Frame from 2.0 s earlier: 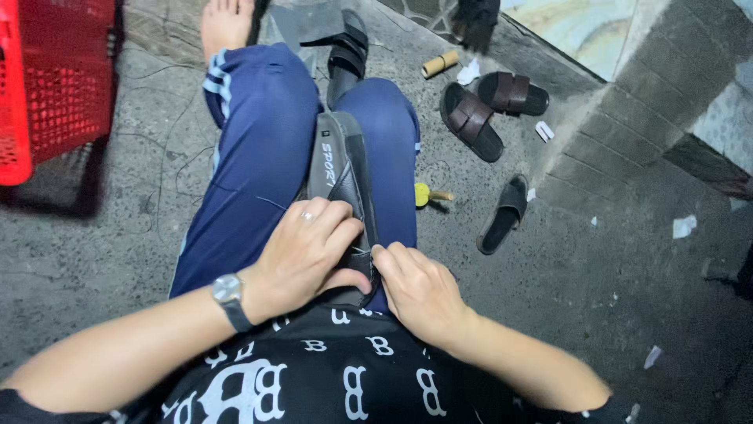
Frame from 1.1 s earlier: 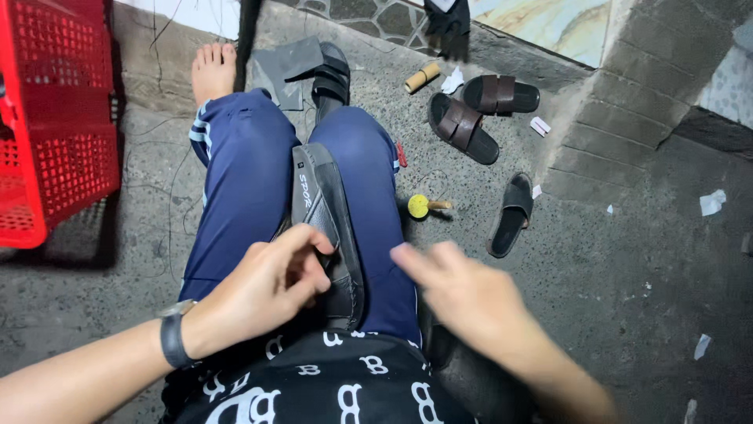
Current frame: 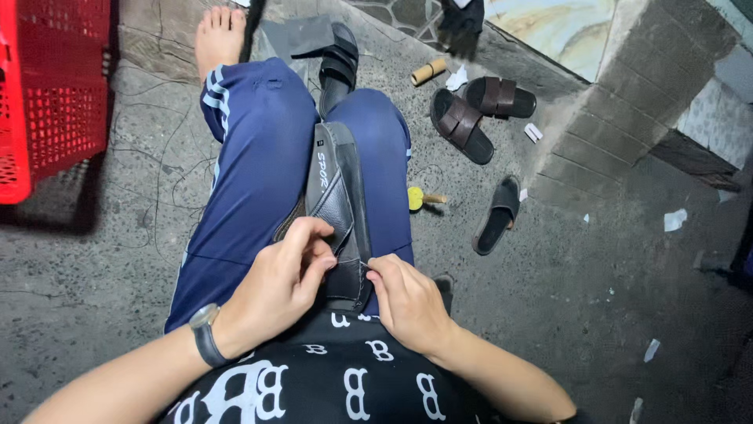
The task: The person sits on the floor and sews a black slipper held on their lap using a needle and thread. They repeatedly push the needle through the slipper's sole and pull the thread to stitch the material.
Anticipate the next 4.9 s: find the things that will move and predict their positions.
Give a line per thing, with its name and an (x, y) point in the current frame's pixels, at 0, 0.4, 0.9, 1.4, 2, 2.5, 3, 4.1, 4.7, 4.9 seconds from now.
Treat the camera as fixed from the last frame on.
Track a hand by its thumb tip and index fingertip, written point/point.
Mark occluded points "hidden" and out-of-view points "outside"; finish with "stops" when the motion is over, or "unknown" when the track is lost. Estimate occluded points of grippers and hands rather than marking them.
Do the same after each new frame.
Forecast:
wooden-handled sewing awl: (368, 265) (427, 268) (501, 272) (576, 276) (402, 259) (411, 256) (363, 260) hidden hidden hidden
thin dark sewing thread: (349, 261) hidden hidden hidden (295, 260) hidden hidden hidden hidden hidden
left hand: (327, 257)/(329, 235) (341, 271)/(369, 249) (297, 274)/(343, 244) (127, 197)/(187, 160) (293, 203)/(307, 215) (367, 293)/(351, 245) (364, 289)/(347, 247) (280, 266)/(337, 232) (299, 252)/(339, 237) (301, 252)/(342, 244)
right hand: (374, 275)/(372, 266) (393, 286)/(375, 257) (379, 313)/(384, 330) (655, 251)/(657, 224) (396, 250)/(354, 239) (408, 263)/(375, 250) (380, 269)/(370, 260) (378, 319)/(367, 321) (374, 282)/(361, 283) (367, 276)/(351, 267)

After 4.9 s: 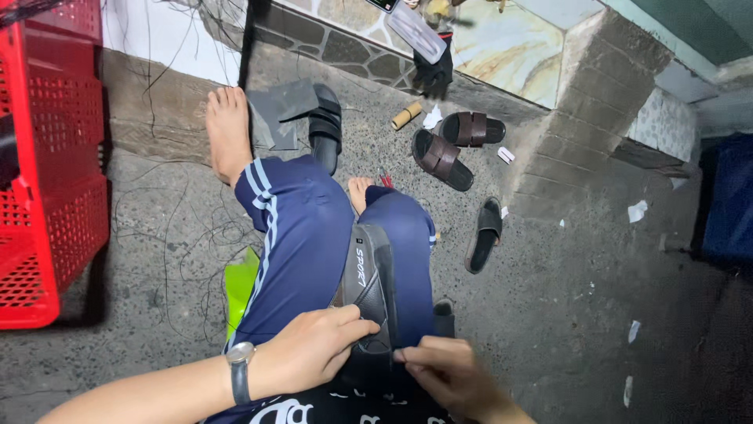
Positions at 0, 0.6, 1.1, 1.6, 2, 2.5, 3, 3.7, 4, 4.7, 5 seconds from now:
black SPORT slipper: (369, 294) (385, 299) (389, 309) (392, 320) (388, 316) (388, 316) (388, 316) (379, 299) (380, 308) (384, 309) (386, 309)
wooden-handled sewing awl: hidden (455, 346) (449, 358) (444, 353) (440, 349) (435, 343) (446, 327) (402, 334) (385, 344) (433, 342) (420, 346)
thin dark sewing thread: hidden hidden (418, 362) (428, 355) (436, 350) (436, 356) (437, 362) (318, 341) (318, 341) (318, 341) (339, 345)
left hand: (345, 342)/(379, 329) (368, 345)/(390, 327) (368, 357)/(389, 338) (364, 366)/(387, 350) (154, 345)/(169, 282) (417, 401)/(423, 419) (306, 316)/(322, 319) (400, 364)/(384, 328) (393, 381)/(379, 335) (402, 381)/(385, 336) (404, 384)/(388, 340)
right hand: (410, 364)/(395, 358) (430, 358)/(429, 359) (425, 361)/(421, 360) (418, 360)/(408, 342) (568, 247)/(569, 245) (425, 333)/(396, 326) (444, 353)/(428, 342) (419, 344)/(399, 332) (408, 356)/(389, 344) (433, 346)/(404, 337) (418, 350)/(403, 341)

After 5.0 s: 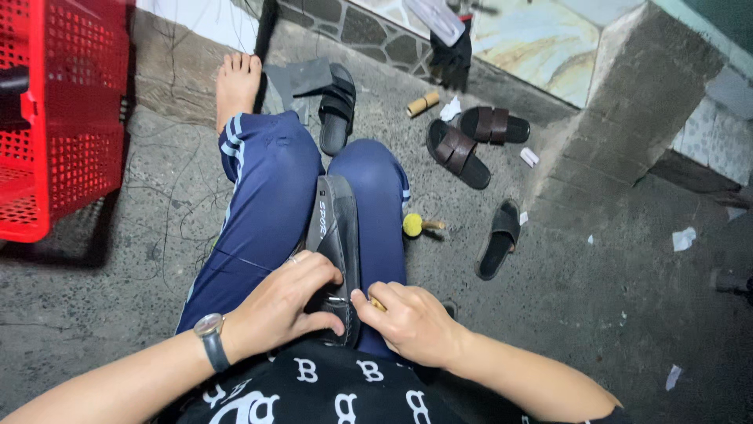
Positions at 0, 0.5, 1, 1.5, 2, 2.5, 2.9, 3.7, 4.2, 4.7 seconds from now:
wooden-handled sewing awl: (376, 303) (354, 300) (361, 299) (390, 317) (381, 312) (381, 300) (381, 291) (391, 282) (355, 286) (360, 286)
thin dark sewing thread: (268, 265) (306, 282) (341, 297) (334, 297) (328, 297) (280, 248) (324, 224) (284, 261) (265, 272) (265, 263)
left hand: (348, 335)/(337, 286) (348, 308)/(328, 308) (328, 298)/(323, 290) (335, 312)/(355, 276) (336, 328)/(357, 276) (243, 221)/(239, 204) (323, 246)/(328, 268) (344, 311)/(333, 272) (146, 253)/(159, 255) (346, 302)/(331, 307)
right hand: (374, 307)/(358, 294) (370, 309)/(363, 293) (366, 307)/(363, 288) (374, 318)/(369, 315) (354, 319)/(348, 305) (521, 221)/(526, 224) (375, 276)/(343, 266) (388, 291)/(359, 278) (370, 299)/(359, 281) (369, 299)/(361, 283)

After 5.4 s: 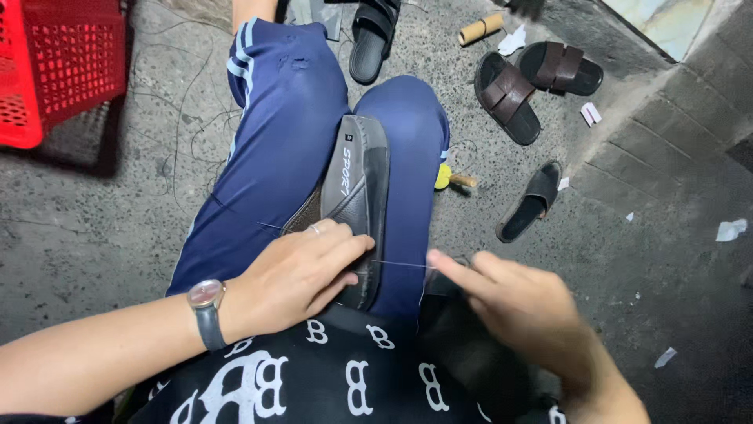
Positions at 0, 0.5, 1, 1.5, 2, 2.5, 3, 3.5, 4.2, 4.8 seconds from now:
black SPORT slipper: (356, 206) (355, 208) (345, 224) (345, 224) (345, 224) (351, 205) (355, 205) stops
wooden-handled sewing awl: (438, 267) (397, 295) (400, 281) (402, 269) (416, 258) (386, 254) (369, 253) (403, 263) (373, 287) (386, 268)
thin dark sewing thread: (398, 264) (348, 276) (259, 211) (343, 196) hidden hidden hidden (346, 263) (343, 288) hidden
left hand: (356, 273)/(369, 246) (342, 310)/(379, 248) (169, 79)/(122, 97) (323, 181)/(325, 213) (115, 115)/(74, 58) (355, 232)/(375, 208) (354, 267)/(335, 264) (337, 275)/(339, 258) (346, 303)/(359, 241) (301, 251)/(270, 233)
right hand: (477, 294)/(434, 255) (389, 293)/(371, 292) (743, 168)/(695, 182) (409, 244)/(362, 233) (411, 268)/(380, 250) (407, 269)/(375, 246) (384, 269)/(382, 261) (393, 273)/(371, 250) (365, 286)/(350, 275) (416, 257)/(422, 238)

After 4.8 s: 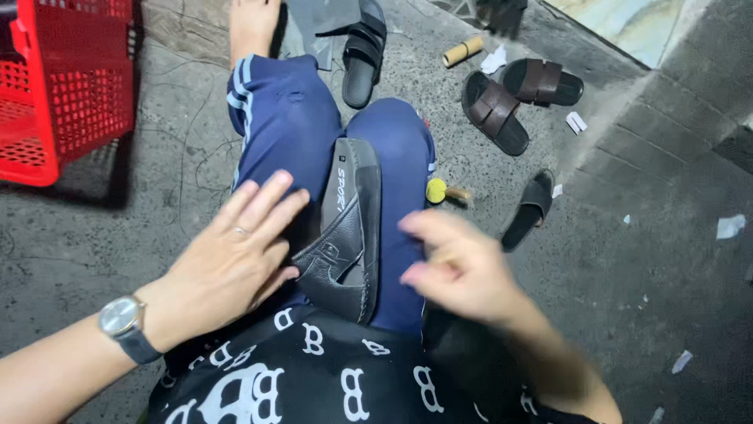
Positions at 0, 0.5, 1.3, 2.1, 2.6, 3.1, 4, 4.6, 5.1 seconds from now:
wooden-handled sewing awl: (377, 283) (387, 266) (406, 268) (363, 264) (376, 263) (390, 262) (419, 269) (429, 275) (386, 283)
thin dark sewing thread: hidden hidden hidden (348, 265) (353, 264) (346, 267) (348, 271) (336, 277) (340, 286)
left hand: (298, 273)/(269, 259) (341, 249)/(360, 233) (348, 244)/(364, 221) (335, 288)/(348, 285) (338, 266)/(343, 262) (336, 264)/(343, 242) (326, 274)/(335, 245) (274, 298)/(309, 232) (362, 326)/(387, 252)
right hand: (406, 272)/(410, 254) (370, 254)/(351, 242) (401, 275)/(373, 260) (373, 276)/(362, 260) (452, 275)/(410, 246) (398, 269)/(365, 255) (421, 278)/(379, 260) (386, 312)/(394, 271) (356, 284)/(350, 281)

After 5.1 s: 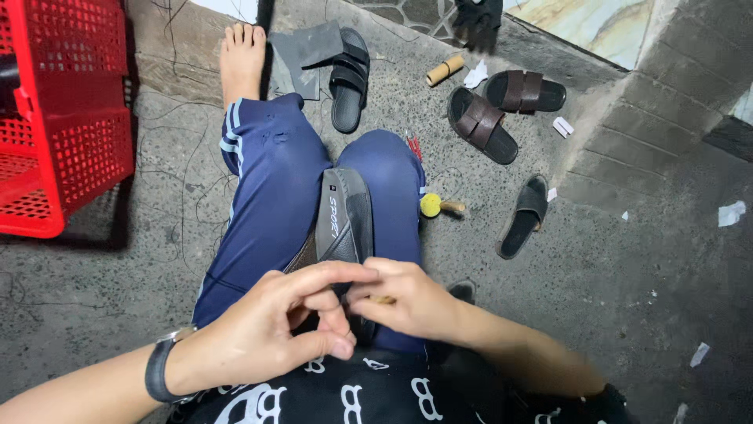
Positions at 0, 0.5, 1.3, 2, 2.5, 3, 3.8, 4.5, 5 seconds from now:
black SPORT slipper: (344, 241) (344, 241) (344, 241) (339, 250) (316, 249) (322, 251) (335, 250) (338, 254) (337, 245)
wooden-handled sewing awl: (381, 300) (392, 290) (411, 272) (427, 269) (359, 277) (378, 271) (401, 280) (398, 296) (399, 299)
thin dark sewing thread: (335, 309) (388, 255) (256, 272) (299, 276) (333, 279) (334, 283) (349, 284) (340, 296) (325, 308)
left hand: (357, 348)/(376, 274) (275, 262)/(263, 213) (216, 249)/(242, 247) (334, 252)/(353, 228) (325, 277)/(343, 219) (327, 266)/(335, 242) (334, 300)/(335, 275) (313, 317)/(336, 264) (341, 332)/(345, 268)
right hand: (353, 304)/(347, 301) (506, 191)/(480, 173) (396, 289)/(383, 280) (391, 280)/(367, 267) (374, 285)/(363, 275) (372, 287)/(340, 269) (391, 290)/(363, 269) (365, 300)/(353, 290) (363, 305)/(351, 290)

